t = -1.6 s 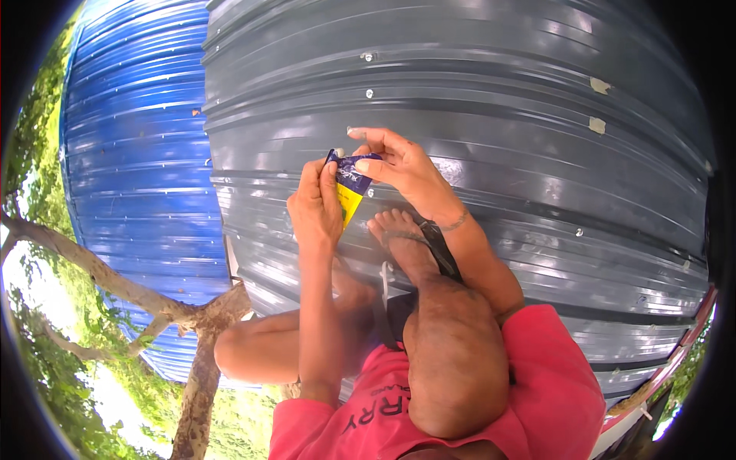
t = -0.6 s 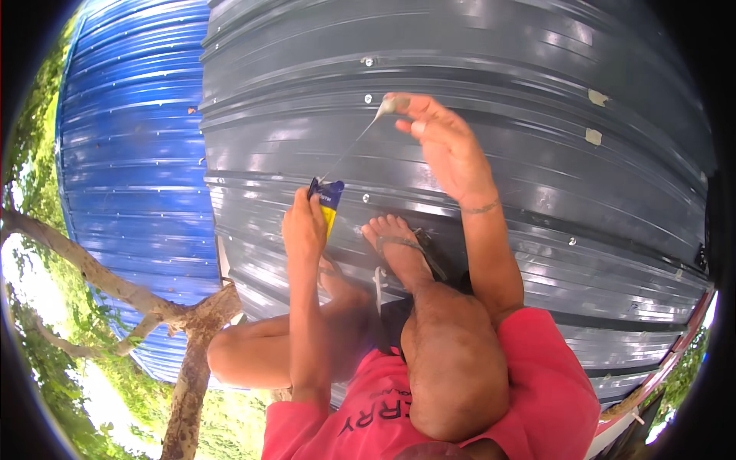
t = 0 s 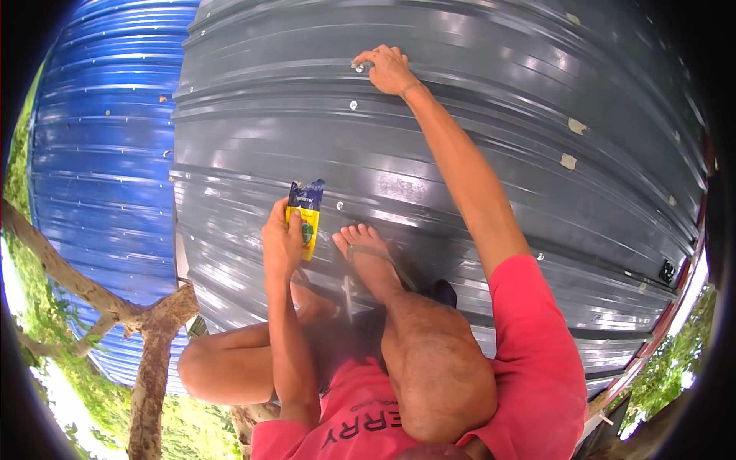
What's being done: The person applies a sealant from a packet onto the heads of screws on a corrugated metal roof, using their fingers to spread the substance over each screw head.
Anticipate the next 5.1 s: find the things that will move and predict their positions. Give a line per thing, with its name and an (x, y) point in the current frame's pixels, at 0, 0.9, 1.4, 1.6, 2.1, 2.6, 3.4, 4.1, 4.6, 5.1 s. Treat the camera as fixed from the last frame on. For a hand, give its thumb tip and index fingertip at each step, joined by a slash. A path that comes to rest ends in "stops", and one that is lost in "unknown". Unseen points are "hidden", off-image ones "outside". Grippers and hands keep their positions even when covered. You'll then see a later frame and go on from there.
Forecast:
yellow and navy sealant packet: (306, 221) (309, 227) (308, 229) (308, 230) (307, 230) (311, 229) (310, 231) (302, 231) (292, 233) (314, 219)
left hand: (294, 210)/(294, 200) (297, 217)/(298, 208) (297, 218)/(297, 209) (297, 219)/(296, 209) (297, 221)/(298, 210) (300, 219)/(301, 210) (298, 220)/(299, 211) (292, 223)/(288, 206) (283, 231)/(281, 217) (307, 220)/(310, 211)
right hand: (375, 71)/(355, 64) (380, 74)/(364, 62) (378, 74)/(358, 64) (374, 83)/(360, 68) (386, 79)/(369, 61) (378, 77)/(361, 61) (382, 77)/(364, 62) (397, 70)/(373, 56) (416, 56)/(402, 40) (389, 78)/(372, 61)

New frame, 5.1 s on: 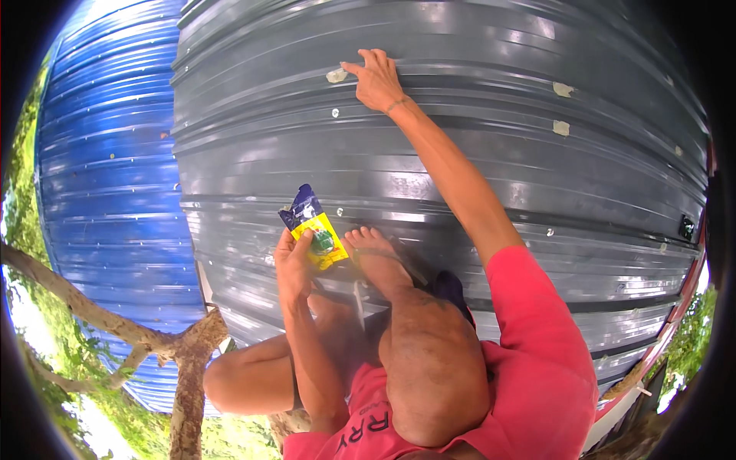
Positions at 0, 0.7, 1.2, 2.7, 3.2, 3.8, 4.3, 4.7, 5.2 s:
yellow and navy sealant packet: (314, 229) (317, 179) (315, 162) (328, 209) (329, 218) (337, 222) (318, 183) (312, 179) (288, 172)
left hand: (307, 231)/(309, 222) (316, 188)/(314, 177) (334, 206)/(345, 209) (325, 211)/(330, 216) (319, 208)/(318, 208) (319, 206)/(325, 221) (326, 224)/(340, 222) (318, 226)/(332, 230) (310, 220)/(319, 224)
right hand: (365, 80)/(345, 67) (345, 191)/(359, 134) (328, 196)/(348, 134) (329, 205)/(334, 159) (328, 209)/(337, 155) (338, 204)/(345, 148) (330, 194)/(351, 132) (329, 209)/(344, 141) (323, 218)/(340, 152)

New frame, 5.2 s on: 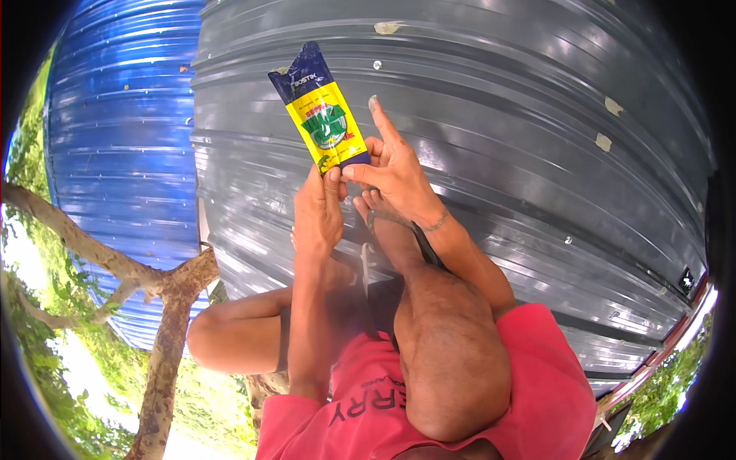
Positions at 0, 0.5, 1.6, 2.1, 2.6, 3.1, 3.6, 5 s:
yellow and navy sealant packet: (320, 114) (327, 117) (362, 126) (350, 126) (371, 140) (316, 131) (318, 134) (315, 147)
left hand: (335, 170)/(342, 176) (335, 175)/(346, 183) (355, 182)/(354, 201) (349, 181)/(347, 202) (358, 201)/(353, 208) (334, 181)/(346, 196) (341, 192)/(351, 197) (347, 204)/(350, 208)
right hand: (350, 170)/(380, 104) (348, 172)/(379, 108) (351, 171)/(368, 108) (348, 172)/(348, 130) (354, 149)/(379, 92) (340, 173)/(370, 114) (355, 166)/(382, 108) (357, 178)/(374, 118)

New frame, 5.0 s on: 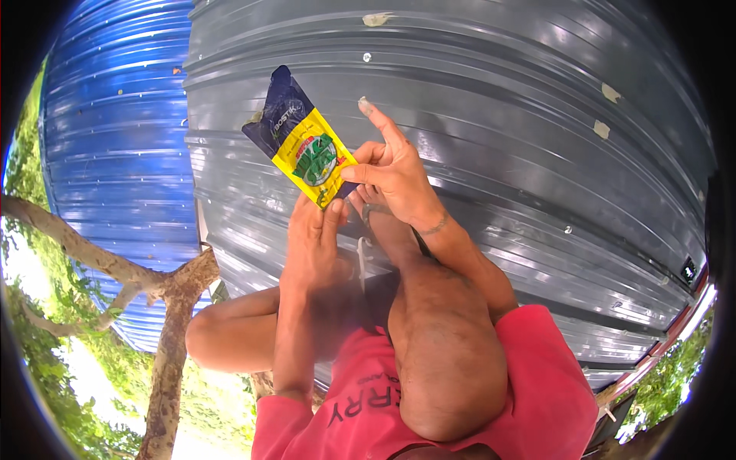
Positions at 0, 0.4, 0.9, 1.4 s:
yellow and navy sealant packet: (304, 141) (305, 130) (318, 137) (344, 156)
left hand: (339, 198)/(342, 203) (344, 174)/(358, 165) (341, 181)/(352, 183) (345, 194)/(353, 215)
right hand: (347, 171)/(364, 110) (341, 159)/(355, 106) (335, 175)/(334, 126) (324, 180)/(300, 164)

